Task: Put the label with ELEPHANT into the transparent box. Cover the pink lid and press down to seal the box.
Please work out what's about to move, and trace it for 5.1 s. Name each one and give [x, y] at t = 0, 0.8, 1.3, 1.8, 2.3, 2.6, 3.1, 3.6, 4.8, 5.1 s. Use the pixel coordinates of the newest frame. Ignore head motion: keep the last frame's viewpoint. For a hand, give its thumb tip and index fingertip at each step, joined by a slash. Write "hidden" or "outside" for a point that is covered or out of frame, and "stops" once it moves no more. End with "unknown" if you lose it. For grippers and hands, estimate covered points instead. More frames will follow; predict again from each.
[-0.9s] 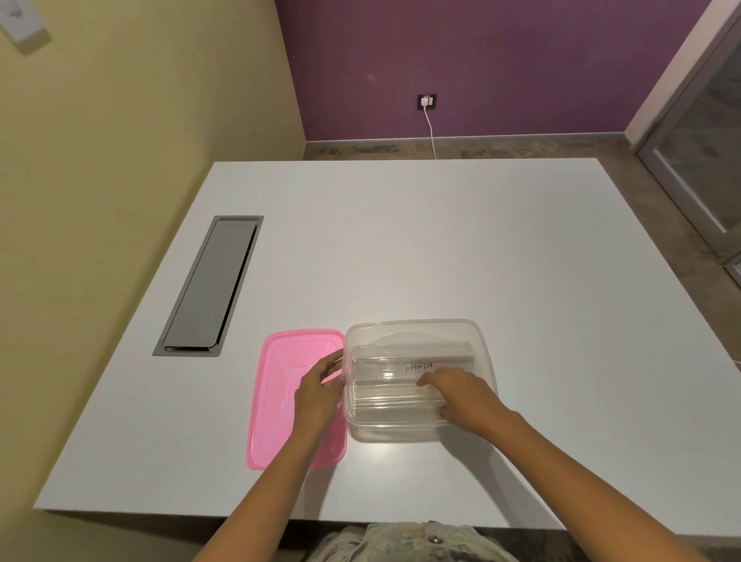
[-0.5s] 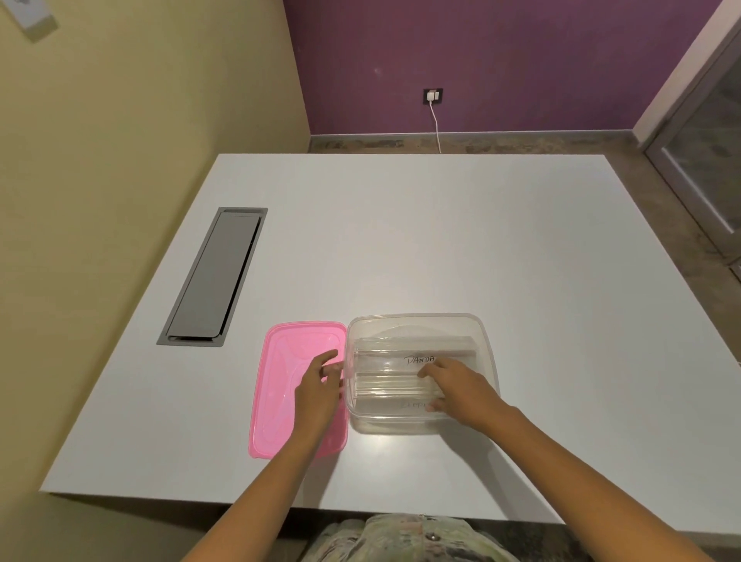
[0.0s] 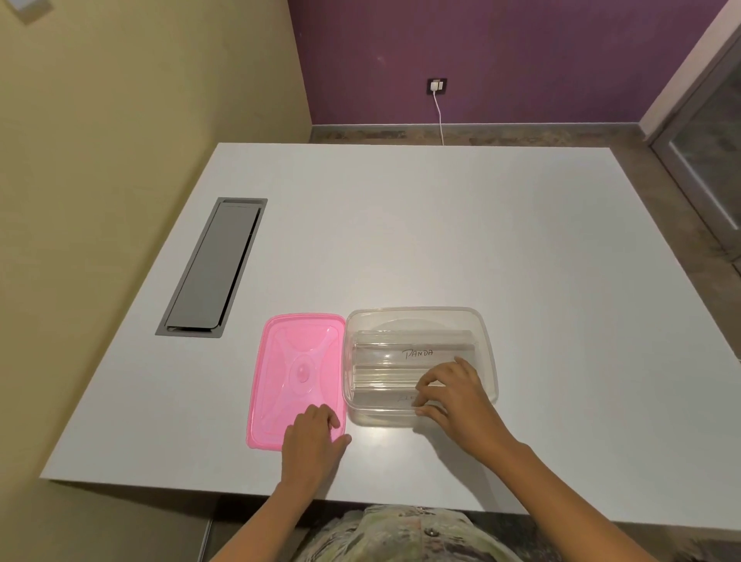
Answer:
pink plastic lid: [299, 378] [327, 280] [415, 338] [417, 351] stops
left hand: [350, 434]/[337, 429] [225, 322]/[246, 312] [320, 302]/[345, 304] [345, 306]/[350, 293] [350, 309]/[357, 299] [351, 313]/[357, 304] [351, 312]/[358, 304] [350, 313]/[356, 303] [373, 322]/[359, 299] [372, 322]/[359, 300]
right hand: [417, 405]/[417, 405] [438, 357]/[435, 344] [498, 356]/[493, 369] [493, 379]/[498, 390] [494, 387]/[501, 401] [493, 383]/[502, 397] [496, 386]/[497, 387] [499, 392]/[492, 389] [491, 397]/[493, 392] [497, 368]/[496, 387]

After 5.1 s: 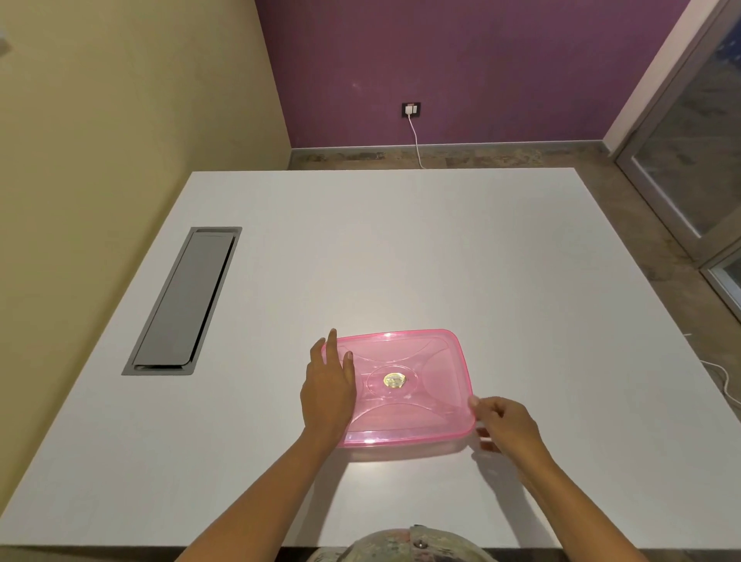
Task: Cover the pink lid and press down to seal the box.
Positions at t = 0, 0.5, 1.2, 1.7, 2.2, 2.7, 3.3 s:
left hand: [345, 354]/[332, 331] [345, 354]/[332, 330] [339, 342]/[335, 341] [317, 328]/[320, 342] [361, 369]/[331, 335] stops
right hand: [472, 395]/[472, 415] [452, 327]/[444, 338] [456, 329]/[447, 339] [457, 328]/[448, 339] [457, 326]/[450, 341] [441, 345]/[450, 331] [420, 363]/[443, 327]

